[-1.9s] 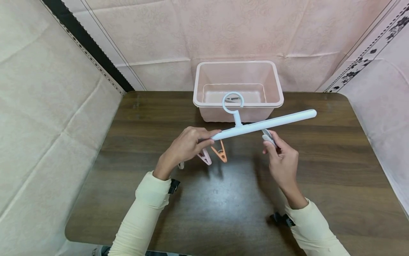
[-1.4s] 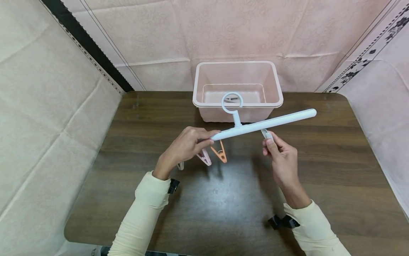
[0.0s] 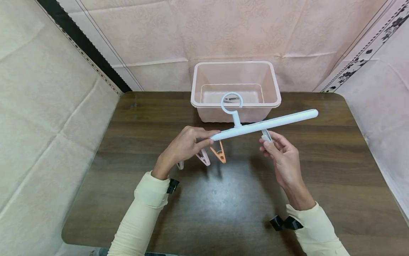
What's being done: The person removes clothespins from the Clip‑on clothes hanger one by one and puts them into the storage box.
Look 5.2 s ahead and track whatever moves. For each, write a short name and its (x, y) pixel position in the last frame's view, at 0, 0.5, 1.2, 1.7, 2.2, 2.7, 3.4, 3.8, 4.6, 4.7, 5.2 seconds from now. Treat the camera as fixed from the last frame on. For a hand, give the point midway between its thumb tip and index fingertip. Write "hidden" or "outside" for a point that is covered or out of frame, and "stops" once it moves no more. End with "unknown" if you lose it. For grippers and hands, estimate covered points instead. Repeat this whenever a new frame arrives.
light blue clip-on hanger: (240, 131) (240, 131) (238, 130) (236, 131) (235, 132) (235, 132) (234, 132) (231, 133) stops
light blue clothespin: (267, 137) (272, 140) (271, 142) (273, 130) (273, 119) (274, 103) (270, 94) (267, 89) (260, 89) (259, 89) (254, 91)
white clothespin: (181, 165) (181, 166) (180, 165) (178, 165) (178, 166) (177, 166) (177, 167) (174, 167) stops
pink clothespin: (204, 158) (204, 159) (203, 158) (201, 158) (201, 159) (200, 158) (200, 159) (198, 160) stops
right hand: (262, 137) (268, 140) (266, 142) (268, 132) (270, 121) (270, 104) (266, 95) (264, 89) (257, 91) (257, 91) (253, 94)

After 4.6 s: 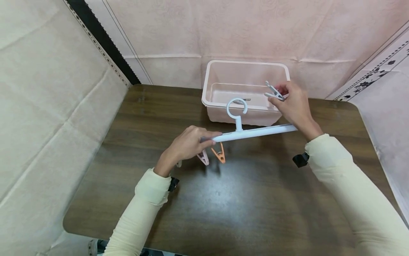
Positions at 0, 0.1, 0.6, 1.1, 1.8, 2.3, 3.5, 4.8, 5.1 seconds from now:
light blue clip-on hanger: (240, 134) (240, 135) (240, 136) (240, 137) (241, 138) (242, 138) (250, 141) (255, 146) (256, 147)
pink clothespin: (204, 158) (204, 158) (203, 158) (203, 159) (204, 160) (205, 160) (209, 162) (212, 163) (214, 163)
left hand: (217, 139) (217, 140) (216, 141) (217, 142) (218, 142) (219, 143) (225, 145) stops
right hand: (271, 94) (270, 94) (266, 96) (265, 95) (270, 91) (278, 98) (277, 130) (279, 149) (280, 148)

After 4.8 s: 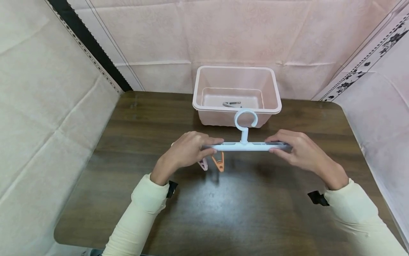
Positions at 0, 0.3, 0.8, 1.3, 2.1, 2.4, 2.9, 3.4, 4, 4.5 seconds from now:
light blue clip-on hanger: (243, 146) (244, 147) (248, 146) (252, 144) (257, 140) stops
white clothespin: hidden hidden (184, 157) (186, 151) (189, 143) (189, 139) (189, 140) (189, 139) (191, 141) (190, 145)
pink clothespin: (203, 164) (204, 164) (208, 158) (210, 155) (214, 148) stops
left hand: (218, 148) (217, 146) (199, 137) (186, 133) (184, 136) (187, 138) (187, 135) (187, 136) (191, 139) (192, 147)
right hand: (266, 148) (267, 148) (272, 148) (276, 149) (282, 145) stops

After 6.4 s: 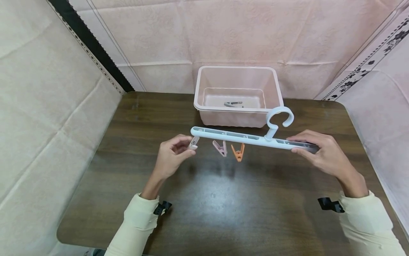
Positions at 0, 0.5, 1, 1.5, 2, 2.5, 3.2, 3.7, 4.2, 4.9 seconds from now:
light blue clip-on hanger: (263, 141) (266, 140) (265, 141) (265, 144) (267, 146) (266, 149) (265, 154) (266, 155) (267, 153) (265, 151)
white clothespin: (194, 143) (191, 142) (181, 130) (187, 115) (201, 101) (210, 96) (217, 93) (218, 93) hidden hidden
pink clothespin: (221, 149) (223, 146) (222, 147) (223, 151) (225, 153) (223, 155) (224, 161) (226, 162) (226, 160) (223, 157)
left hand: (193, 146) (189, 145) (179, 135) (186, 119) (200, 104) (212, 99) (217, 93) stops
right hand: (289, 146) (292, 146) (290, 146) (291, 150) (292, 152) (291, 154) (290, 158) (291, 158) (292, 157) (289, 155)

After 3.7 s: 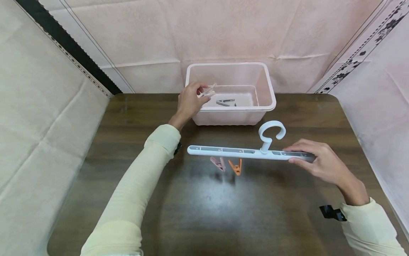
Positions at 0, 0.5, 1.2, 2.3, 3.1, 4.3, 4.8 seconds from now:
light blue clip-on hanger: (260, 154) (261, 153) (258, 150) (255, 139) (257, 135) (252, 137) (252, 137)
pink clothespin: (219, 164) (219, 162) (216, 159) (211, 147) (211, 142) (204, 149) (203, 150)
left hand: (208, 93) (208, 92) (204, 93) (196, 136) (206, 154) (204, 141) (204, 145)
right hand: (285, 157) (286, 156) (283, 154) (280, 144) (282, 141) (277, 142) (278, 142)

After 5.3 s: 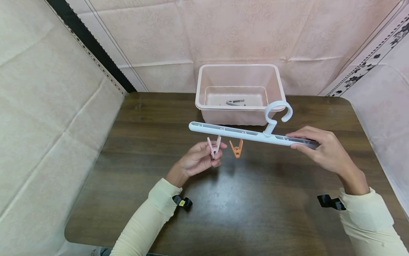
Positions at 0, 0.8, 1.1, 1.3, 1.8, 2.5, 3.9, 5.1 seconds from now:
pink clothespin: (214, 148) (216, 145) (217, 144) (218, 144) (216, 149) (216, 154) (224, 139) (222, 123)
left hand: (217, 147) (219, 148) (219, 146) (220, 146) (215, 152) (215, 160) (223, 144) (222, 125)

